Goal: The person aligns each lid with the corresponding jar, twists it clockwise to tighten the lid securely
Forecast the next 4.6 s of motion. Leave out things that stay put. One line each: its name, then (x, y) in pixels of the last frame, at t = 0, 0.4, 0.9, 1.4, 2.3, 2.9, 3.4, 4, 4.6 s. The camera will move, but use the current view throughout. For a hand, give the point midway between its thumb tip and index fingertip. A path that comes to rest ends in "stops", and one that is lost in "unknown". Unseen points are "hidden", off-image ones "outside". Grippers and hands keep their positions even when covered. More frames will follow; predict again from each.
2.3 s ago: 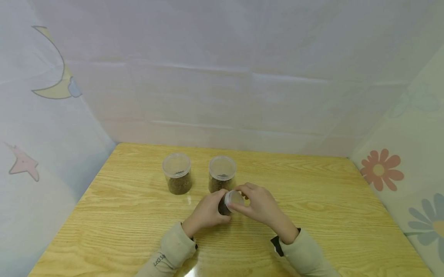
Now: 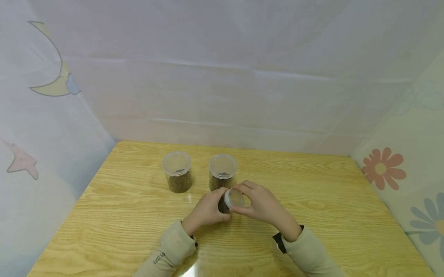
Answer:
small clear jar with dark contents: (225, 205) (225, 205) (225, 205) (224, 204) (225, 205) (227, 205) (230, 206) (240, 203) (258, 189)
small translucent screw lid: (234, 199) (234, 199) (234, 199) (234, 200) (235, 200) (234, 198) (236, 200) (246, 196) (263, 183)
left hand: (236, 205) (236, 205) (236, 205) (236, 205) (238, 204) (239, 204) (244, 206) (255, 203) (273, 189)
right hand: (236, 201) (234, 203) (234, 201) (234, 204) (234, 203) (255, 198) (277, 203) (285, 206) (292, 206)

